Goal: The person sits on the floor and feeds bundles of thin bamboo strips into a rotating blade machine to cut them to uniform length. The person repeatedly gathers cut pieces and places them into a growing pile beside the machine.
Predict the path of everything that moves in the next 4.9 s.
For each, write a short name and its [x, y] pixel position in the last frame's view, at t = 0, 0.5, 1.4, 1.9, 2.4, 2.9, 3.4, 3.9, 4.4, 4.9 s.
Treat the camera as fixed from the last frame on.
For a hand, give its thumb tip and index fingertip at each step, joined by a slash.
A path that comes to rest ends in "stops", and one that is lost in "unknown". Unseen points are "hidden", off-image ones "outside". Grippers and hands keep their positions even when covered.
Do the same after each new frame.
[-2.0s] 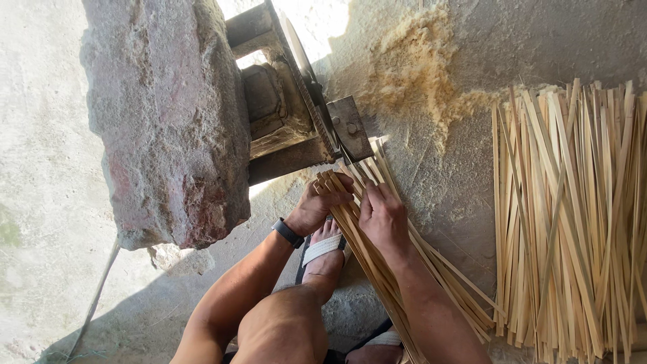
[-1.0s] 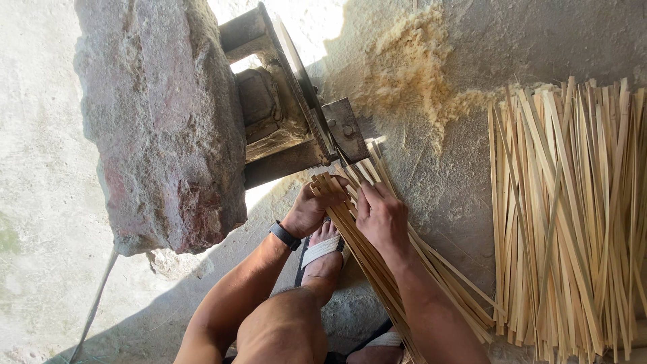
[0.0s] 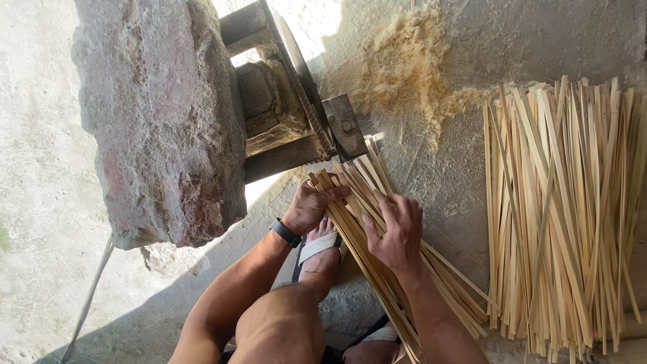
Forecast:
bundle of thin bamboo strips: [364, 258] [365, 259] [367, 256] [366, 259] [355, 264] [342, 261] [348, 256] [361, 252] stops
left hand: [342, 192]/[346, 187] [343, 188]/[346, 190] [342, 191]/[347, 177] [340, 192]/[345, 188] [318, 193]/[324, 188] [307, 199]/[309, 196] [329, 193]/[326, 193] [338, 194]/[342, 180] [341, 188]/[343, 186] [338, 183]/[342, 181]
right hand: [368, 212]/[377, 196] [367, 196]/[368, 189] [367, 206]/[368, 197] [366, 200]/[370, 191] [373, 215]/[371, 208] [366, 198]/[364, 192] [349, 176]/[350, 173] [360, 193]/[359, 188] [367, 208]/[374, 193] [348, 176]/[351, 168]

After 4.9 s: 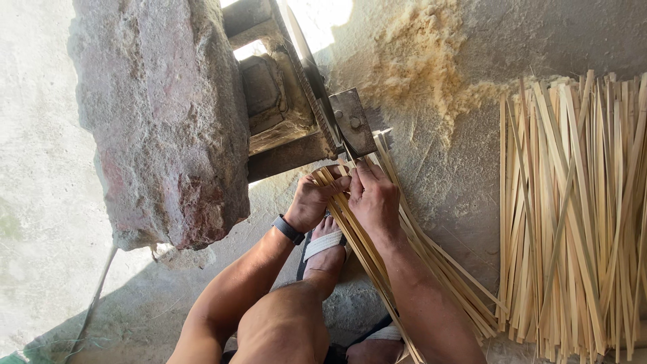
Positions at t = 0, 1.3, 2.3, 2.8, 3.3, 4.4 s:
left hand: [344, 180]/[348, 178] [349, 185]/[348, 183] [344, 180]/[352, 172] [350, 183]/[349, 186] [351, 182]/[354, 181] [343, 204]/[355, 191]
right hand: [355, 172]/[357, 164] [370, 209]/[369, 206] [358, 175]/[360, 178] [390, 210]/[390, 210] [377, 209]/[376, 204] [361, 177]/[362, 171]

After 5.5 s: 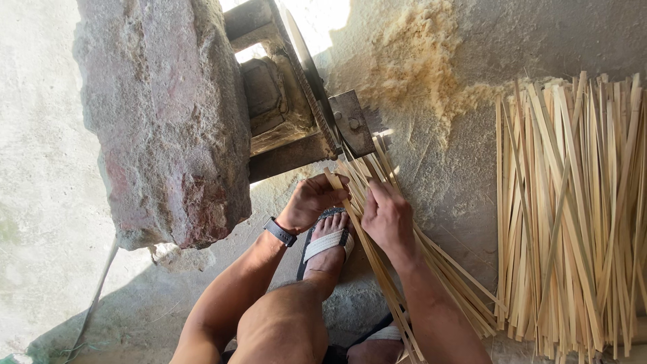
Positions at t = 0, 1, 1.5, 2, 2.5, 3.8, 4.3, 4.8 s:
bundle of thin bamboo strips: [374, 261] [376, 247] [350, 187] hidden hidden hidden hidden hidden
left hand: [342, 192]/[347, 183] [347, 186]/[348, 182] [348, 190]/[356, 179] [357, 183]/[358, 174] [346, 184]/[349, 181] [418, 216]/[417, 209] [500, 238]/[519, 224] [534, 253]/[522, 231]
right hand: [368, 191]/[369, 181] [376, 196]/[378, 187] [362, 175]/[363, 177] [375, 203]/[375, 192] [379, 213]/[389, 196] [534, 252]/[607, 233] [532, 250]/[591, 236] [557, 257]/[591, 241]

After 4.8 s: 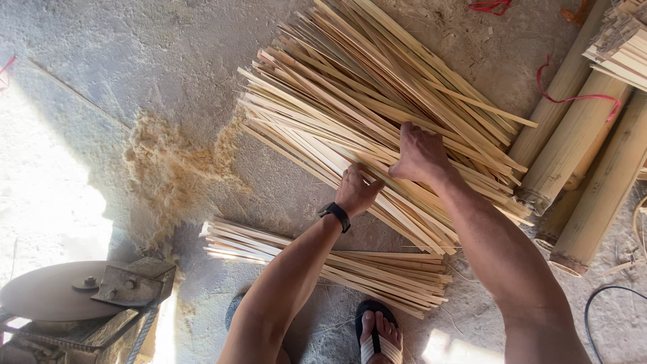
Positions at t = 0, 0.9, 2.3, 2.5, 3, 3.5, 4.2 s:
thick bundle of bamboo strips: [384, 154] [352, 155] [248, 242] [221, 257] outside outside outside
dark bamboo strip: hidden hidden [366, 192] [134, 345] stops
left hand: [383, 183]/[366, 172] [354, 149]/[358, 144] [198, 222]/[202, 202] [126, 255]/[133, 241] outside unknown
right hand: [399, 168]/[410, 125] [388, 198]/[388, 167] [403, 155]/[406, 137] [419, 235]/[398, 192] unknown

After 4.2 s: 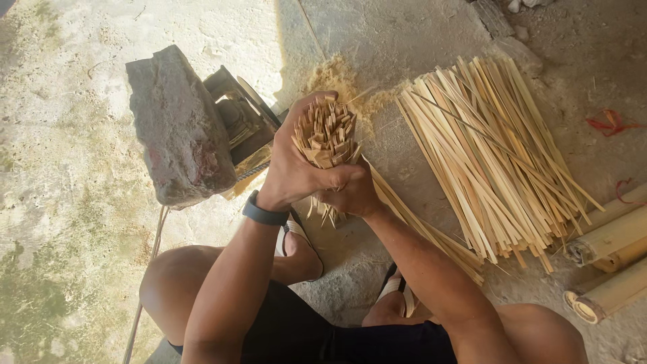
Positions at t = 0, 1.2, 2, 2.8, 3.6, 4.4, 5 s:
thick bundle of bamboo strips: [329, 147] [322, 223] [326, 206] [329, 217] [326, 215] [326, 213] [323, 204]
left hand: [354, 171]/[334, 104] [285, 179]/[285, 174] [295, 168]/[298, 160] [291, 178]/[296, 175] [291, 176]/[295, 173] [291, 175]/[295, 172] [292, 168]/[294, 164]
right hand: [312, 193]/[316, 168] [310, 229]/[314, 206] [309, 158]/[310, 155] [335, 178]/[342, 178] [309, 158]/[309, 151] [333, 190]/[341, 184] [326, 175]/[326, 166]

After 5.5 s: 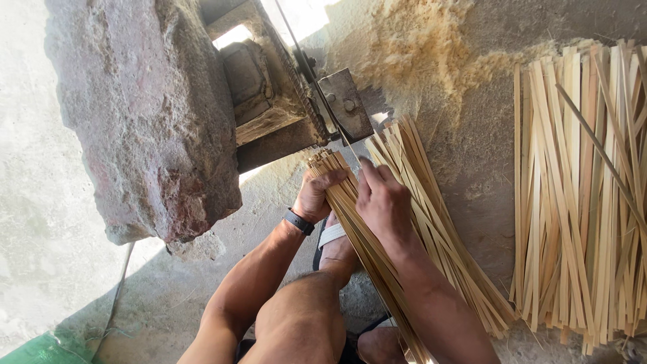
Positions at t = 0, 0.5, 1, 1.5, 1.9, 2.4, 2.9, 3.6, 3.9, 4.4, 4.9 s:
left hand: [340, 175]/[343, 166] [317, 189]/[321, 168] [337, 181]/[340, 173] [344, 179]/[345, 172] [343, 177]/[347, 172] stops
right hand: [362, 173]/[364, 159] [369, 193]/[379, 183] [369, 182]/[376, 182] [373, 182]/[376, 171] [371, 179]/[372, 170] [370, 205]/[376, 201] [368, 170]/[371, 162] [377, 192]/[378, 183] [356, 162]/[359, 154] [367, 203]/[372, 199] [371, 179]/[380, 180]

